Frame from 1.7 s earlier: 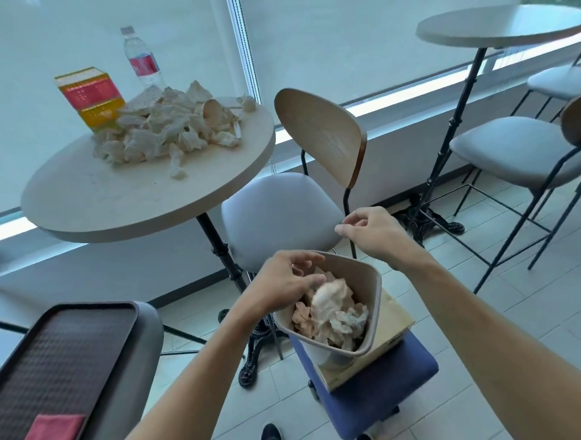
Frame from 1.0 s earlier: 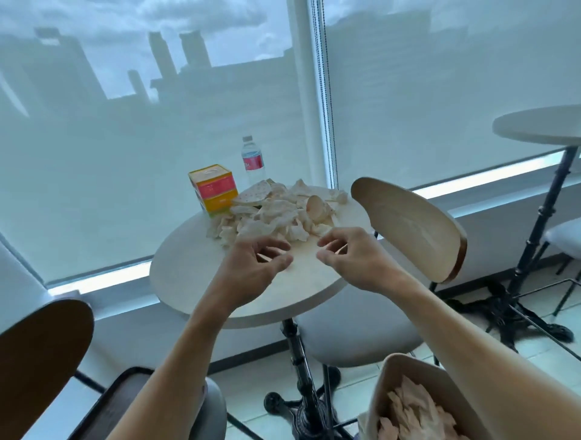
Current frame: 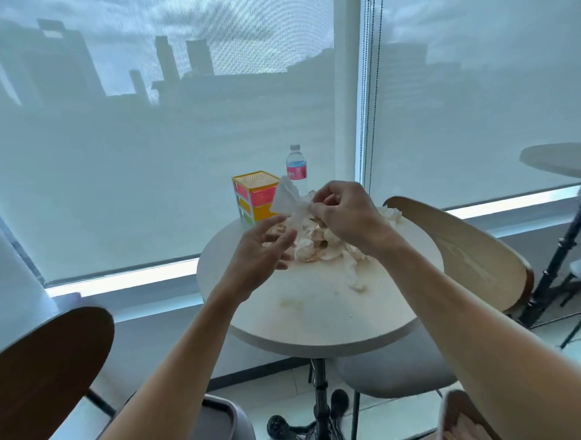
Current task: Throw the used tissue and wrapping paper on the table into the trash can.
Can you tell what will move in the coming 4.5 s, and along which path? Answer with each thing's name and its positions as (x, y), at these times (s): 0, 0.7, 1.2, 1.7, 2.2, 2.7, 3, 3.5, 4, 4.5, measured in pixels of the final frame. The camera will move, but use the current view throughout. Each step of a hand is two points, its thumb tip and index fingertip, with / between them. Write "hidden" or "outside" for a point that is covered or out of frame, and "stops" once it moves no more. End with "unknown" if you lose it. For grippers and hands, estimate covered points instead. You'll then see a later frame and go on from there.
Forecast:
crumpled white tissue: (289, 201) (275, 219) (296, 221) (380, 229) (490, 296) (538, 424) outside hidden hidden hidden
twisted white tissue: hidden (330, 222) (332, 185) (450, 209) (538, 367) outside hidden hidden hidden hidden
small tissue scrap: (357, 285) (357, 285) (357, 285) (357, 285) (357, 285) (357, 285) (357, 285) (357, 285) (341, 270) (324, 254)
left hand: (293, 230)/(290, 217) (273, 227)/(275, 225) (294, 229)/(286, 216) (376, 240)/(366, 231) (478, 294)/(474, 290) (537, 429)/(530, 406) outside/(517, 421) (487, 335)/(492, 328) (360, 272)/(363, 268) (334, 265)/(331, 241)
right hand: (309, 206)/(312, 208) (323, 237)/(338, 213) (333, 190)/(335, 194) (422, 222)/(419, 220) (508, 363)/(507, 365) (542, 381)/(529, 372) (550, 370)/(538, 363) (473, 296)/(464, 294) (357, 273)/(353, 254) (323, 255)/(320, 256)

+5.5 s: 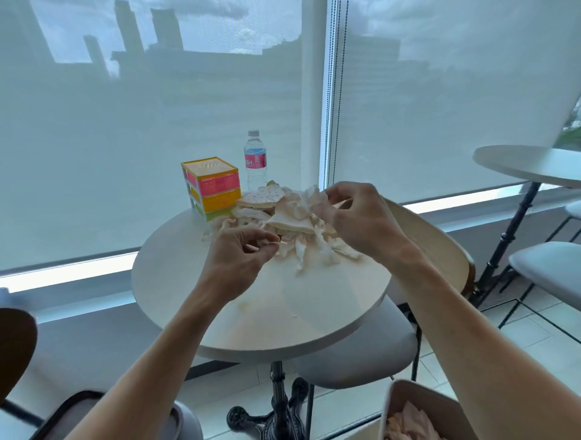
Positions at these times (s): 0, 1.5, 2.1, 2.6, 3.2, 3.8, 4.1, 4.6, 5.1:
crumpled white tissue: (315, 201) outside hidden hidden hidden hidden hidden hidden hidden
crumpled white tissue: hidden hidden hidden hidden (291, 217) (283, 227) (297, 235) (396, 261) (493, 360)
crumpled white tissue piece: (345, 249) (345, 249) (345, 249) (345, 249) (345, 249) (337, 244) (344, 226) (450, 265) (465, 398)
left hand: (278, 246)/(281, 241) outside/(479, 399) (383, 293)/(391, 279) (301, 251)/(304, 243) (282, 200)/(297, 201) (286, 220)/(286, 211) (294, 226)/(296, 216) (366, 246)/(375, 237) (454, 338)/(468, 331)
right hand: (309, 200)/(316, 204) (478, 372)/(476, 372) (396, 256)/(391, 254) (330, 249)/(322, 241) (294, 206)/(290, 201) (345, 246)/(333, 239) (345, 229)/(337, 230) (432, 253)/(433, 254) (451, 385)/(450, 385)

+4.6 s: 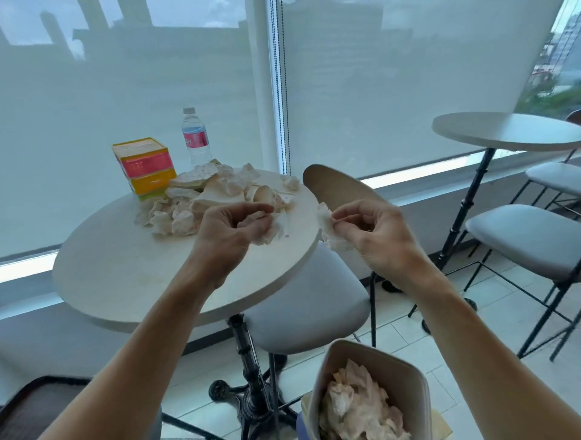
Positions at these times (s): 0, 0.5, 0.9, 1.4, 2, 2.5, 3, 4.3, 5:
crumpled white tissue: (271, 227) (368, 312) (385, 386) (393, 431) hidden hidden hidden hidden hidden
crumpled white tissue piece: (330, 229) (377, 351) (396, 436) hidden hidden hidden hidden hidden hidden
stained tissue wad: (161, 222) (161, 222) (161, 222) (161, 222) (159, 222) (157, 222) (143, 223) (315, 285) (387, 397)
white tissue wad: (184, 222) (184, 222) (184, 222) (184, 222) (184, 222) (184, 222) (177, 227) (356, 315) (404, 438)
left hand: (271, 217)/(275, 208) (355, 297)/(365, 289) (379, 374)/(382, 367) (352, 329)/(357, 314) (221, 235)/(223, 223) (169, 230)/(165, 213) (143, 217)/(143, 211) (311, 279)/(312, 263) (384, 387)/(381, 373)
right hand: (326, 219)/(328, 220) (368, 341)/(368, 341) (393, 331)/(387, 332) (361, 294)/(354, 294) (259, 212)/(249, 217) (202, 212)/(193, 215) (177, 226)/(183, 222) (350, 309)/(352, 314) (405, 357)/(394, 321)

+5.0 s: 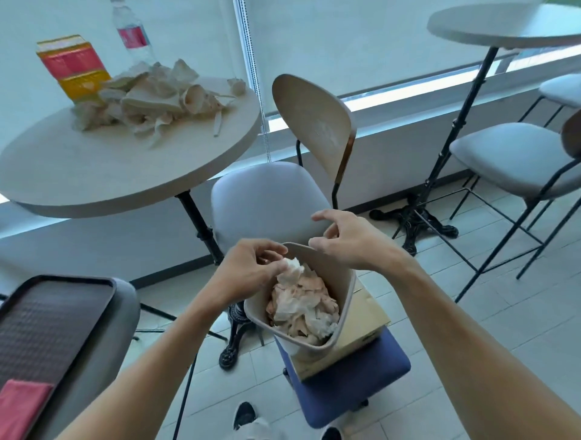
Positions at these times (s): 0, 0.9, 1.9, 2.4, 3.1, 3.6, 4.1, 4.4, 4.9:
dotted paper cone wrapper: (198, 100) (198, 100) (184, 87) (222, 114) (300, 248) (313, 295) stops
small crumpled tissue: hidden hidden (142, 68) (152, 59) (245, 172) (283, 258) (272, 279) hidden hidden
left hand: (288, 263)/(290, 253) (136, 124)/(137, 115) (163, 84)/(168, 65) (175, 63)/(175, 65) (265, 179)/(261, 187) (291, 266)/(291, 259) (235, 200)/(240, 179) (150, 114)/(155, 97) (130, 108)/(140, 87)
right hand: (308, 237)/(308, 211) (185, 94)/(177, 93) (177, 65)/(179, 72) (209, 85)/(214, 95) (299, 238)/(302, 242) (303, 242)/(302, 239) (256, 174)/(255, 170) (201, 105)/(201, 105) (188, 105)/(192, 103)

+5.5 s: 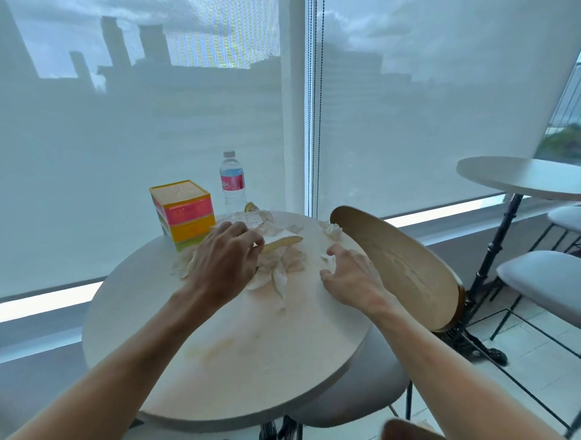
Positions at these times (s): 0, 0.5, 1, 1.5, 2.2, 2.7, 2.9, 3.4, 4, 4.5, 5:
white plastic fork: (330, 262) (344, 262) (424, 348) outside hidden hidden hidden hidden hidden hidden hidden
yellow-edged paper wrapper: (280, 241) (284, 254) (345, 297) (401, 366) outside stops
small tissue ball: (332, 230) (332, 230) (332, 230) (332, 230) (332, 230) (332, 230) (332, 230) (322, 225) (334, 239) (368, 272) (435, 385)
large stained tissue: hidden hidden hidden hidden hidden hidden hidden hidden (290, 214) (324, 219) (455, 358)
left hand: (257, 249)/(259, 245) (261, 268)/(263, 266) (338, 326)/(347, 326) (426, 418)/(442, 430) outside (331, 313)/(333, 311) (290, 282)/(292, 280) (281, 229)/(283, 219) (285, 213)/(275, 224) (316, 203)/(309, 224) (428, 325)/(442, 348)
right hand: (326, 267)/(328, 249) (349, 273)/(345, 253) (441, 376)/(447, 369) outside outside (384, 297)/(380, 299) (351, 257)/(345, 257) (329, 239)/(320, 230) (339, 238)/(325, 239) (373, 277)/(363, 276) (443, 396)/(428, 384)

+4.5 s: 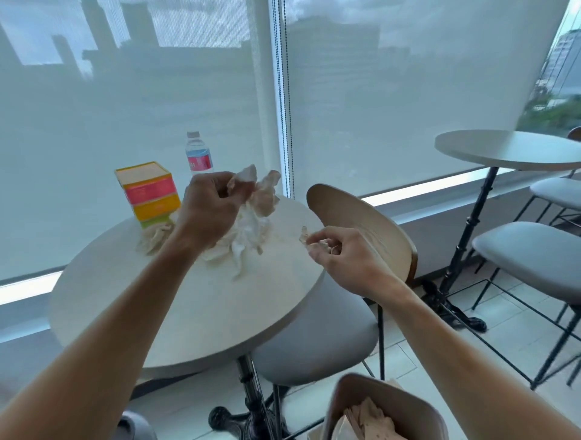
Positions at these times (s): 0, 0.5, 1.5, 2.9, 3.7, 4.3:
small tissue ball: (313, 240) (371, 339) hidden hidden hidden hidden
large stained tissue: (257, 190) (347, 302) outside hidden hidden hidden
flat dotted paper wrapper: (202, 206) (202, 206) (202, 206) (194, 174) (185, 219) (277, 246)
small white tissue: hidden hidden hidden (227, 230) (231, 180) (357, 281)
left hand: (254, 176)/(251, 197) (335, 278)/(345, 296) (375, 411)/(370, 389) (166, 180)/(174, 179) (158, 232)/(162, 235) (265, 266)/(276, 253)
right hand: (312, 244)/(304, 244) (371, 345)/(361, 337) (396, 354)/(386, 344) (232, 229)/(230, 220) (226, 169)/(228, 180) (362, 265)/(356, 273)

